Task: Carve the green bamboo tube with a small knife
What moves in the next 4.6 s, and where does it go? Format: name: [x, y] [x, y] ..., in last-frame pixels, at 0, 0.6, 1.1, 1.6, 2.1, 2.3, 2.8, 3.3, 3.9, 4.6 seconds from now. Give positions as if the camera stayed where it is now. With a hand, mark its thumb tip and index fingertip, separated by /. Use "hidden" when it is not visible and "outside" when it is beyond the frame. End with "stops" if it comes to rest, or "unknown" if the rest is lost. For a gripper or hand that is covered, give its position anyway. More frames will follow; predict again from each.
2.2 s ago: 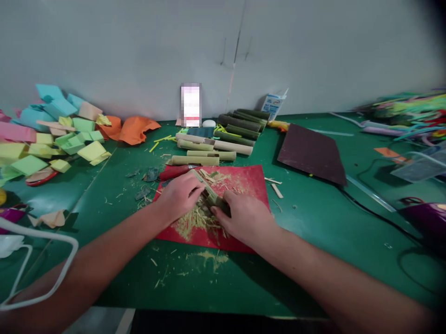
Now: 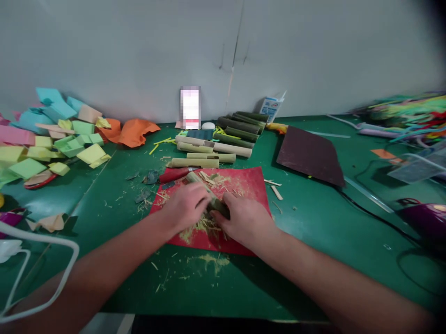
small gray sandpaper scrap: [209, 198] [209, 197] [209, 196] [194, 177] hidden hidden hidden hidden hidden hidden
left hand: [208, 196]/[206, 201] [206, 193]/[203, 199] [209, 197]/[209, 200] [194, 180]/[195, 179] [198, 181]/[197, 185] [198, 181]/[195, 185] [197, 182]/[195, 187] [195, 181]/[192, 186] [196, 181]/[193, 187] [198, 183]/[196, 189]

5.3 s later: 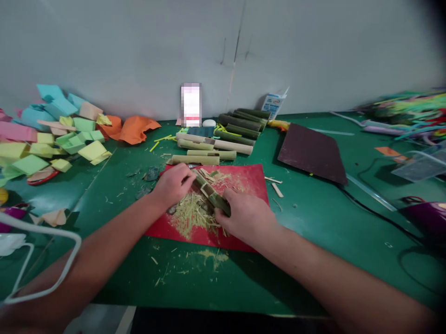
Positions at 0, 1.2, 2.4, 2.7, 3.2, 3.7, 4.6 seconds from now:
left hand: [197, 180]/[194, 185] [199, 180]/[196, 185] [193, 168]/[192, 178] [193, 169]/[193, 178] [193, 170]/[193, 178] [194, 175]/[194, 174] [200, 180]/[198, 185]

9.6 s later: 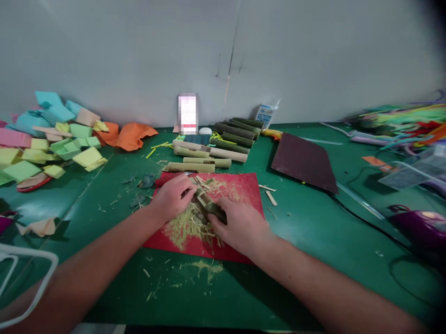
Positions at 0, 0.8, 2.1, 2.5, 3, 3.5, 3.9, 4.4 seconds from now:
left hand: [194, 187]/[193, 192] [200, 191]/[198, 196] [192, 183]/[195, 176] [191, 179]/[190, 175] [190, 179]/[192, 174] [189, 180]/[189, 179] [187, 179]/[188, 177] [190, 183]/[191, 179]

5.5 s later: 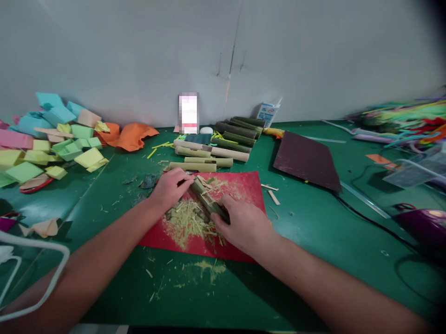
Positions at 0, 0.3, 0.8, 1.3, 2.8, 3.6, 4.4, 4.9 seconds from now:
left hand: [194, 183]/[196, 185] [196, 186]/[196, 190] [198, 187]/[197, 190] [198, 188]/[199, 191] [201, 188]/[199, 194] [200, 190]/[200, 194] [193, 179]/[195, 178] [196, 185]/[198, 180]

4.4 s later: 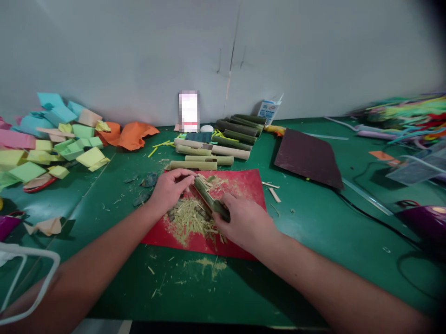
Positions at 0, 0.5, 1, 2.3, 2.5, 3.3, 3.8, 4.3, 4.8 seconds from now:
left hand: [194, 177]/[195, 177] [196, 183]/[198, 178] [194, 183]/[199, 178] [203, 185]/[200, 192] [204, 187]/[201, 194] [201, 184]/[198, 191] stops

